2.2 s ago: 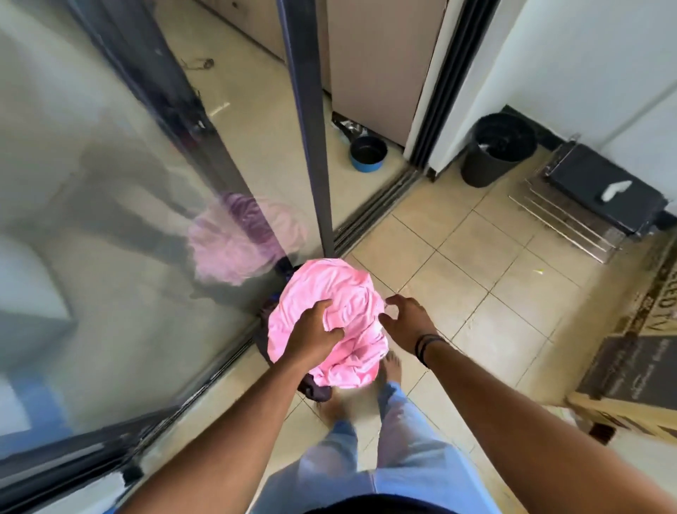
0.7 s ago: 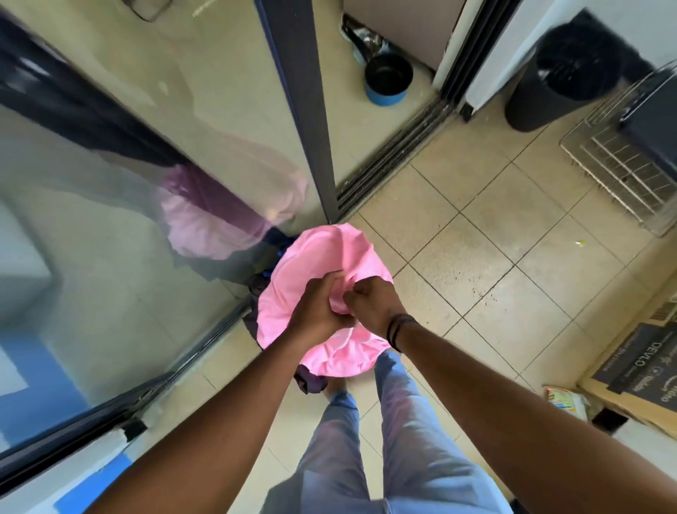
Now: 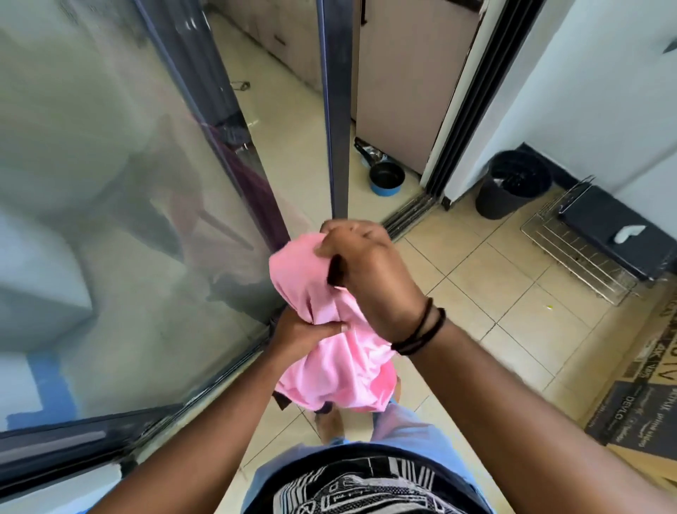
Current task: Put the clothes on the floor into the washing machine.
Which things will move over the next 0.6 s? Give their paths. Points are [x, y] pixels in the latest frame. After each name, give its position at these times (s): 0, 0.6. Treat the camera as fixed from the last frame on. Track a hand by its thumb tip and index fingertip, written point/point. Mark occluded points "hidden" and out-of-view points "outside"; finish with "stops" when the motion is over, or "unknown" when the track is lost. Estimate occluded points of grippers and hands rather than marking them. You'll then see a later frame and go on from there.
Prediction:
pink curtain: [330, 334] [335, 362]
left hand: [346, 328]/[328, 311] [344, 275]/[329, 294]
right hand: [317, 250]/[342, 265] [319, 378]/[356, 289]

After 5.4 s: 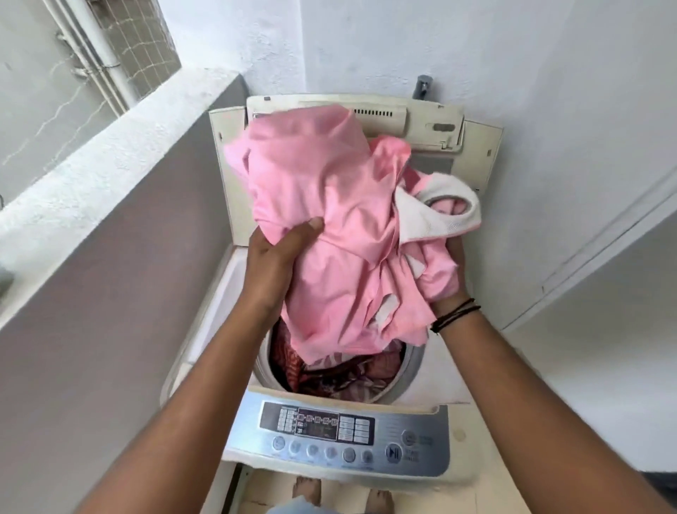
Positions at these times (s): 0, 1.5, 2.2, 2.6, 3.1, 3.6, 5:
pink curtain: [344, 233] [333, 380] [308, 372] hidden hidden hidden hidden
left hand: [319, 225]/[310, 206] [306, 411]/[329, 372] [398, 379]/[409, 352] outside outside unknown
right hand: [407, 236]/[401, 237] [344, 412]/[337, 369] [398, 389]/[424, 353] outside unknown

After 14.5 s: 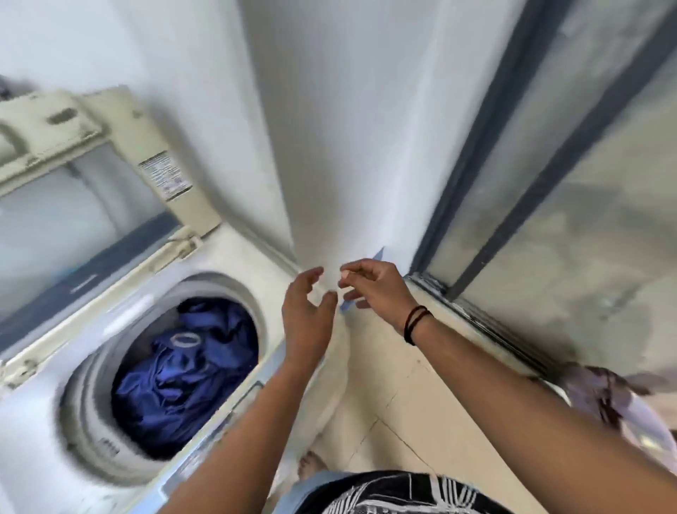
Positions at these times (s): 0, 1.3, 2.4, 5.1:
dark brown curtain: [598, 394] outside [637, 425] outside
left hand: [331, 294]/[322, 270] outside [643, 438]/[634, 437] outside
right hand: [343, 275]/[338, 273] outside [604, 432]/[625, 455] outside

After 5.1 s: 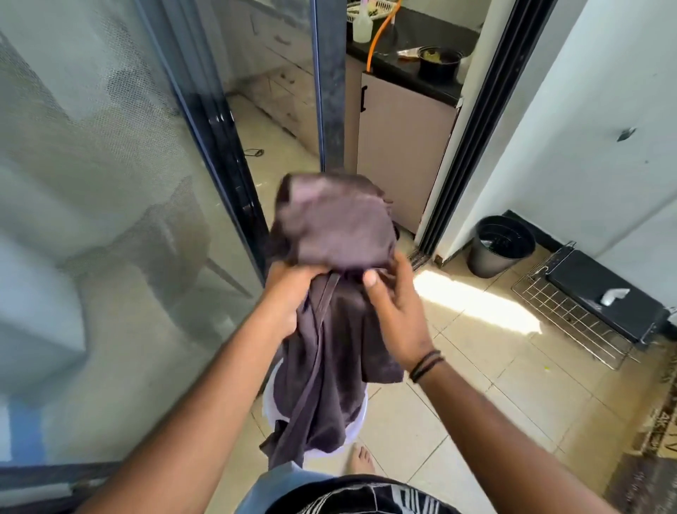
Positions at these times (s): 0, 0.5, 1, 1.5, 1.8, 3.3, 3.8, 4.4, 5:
dark brown curtain: [330, 297] [343, 317] [353, 295] [358, 262] [371, 290] hidden hidden hidden hidden
left hand: [320, 281]/[332, 292] [351, 195]/[344, 185] [351, 270]/[334, 242] [365, 239]/[352, 235] [380, 239]/[371, 247] unknown
right hand: [361, 276]/[378, 243] [356, 308]/[361, 295] [375, 217]/[378, 221] [355, 181]/[423, 124] [353, 336]/[383, 251] unknown

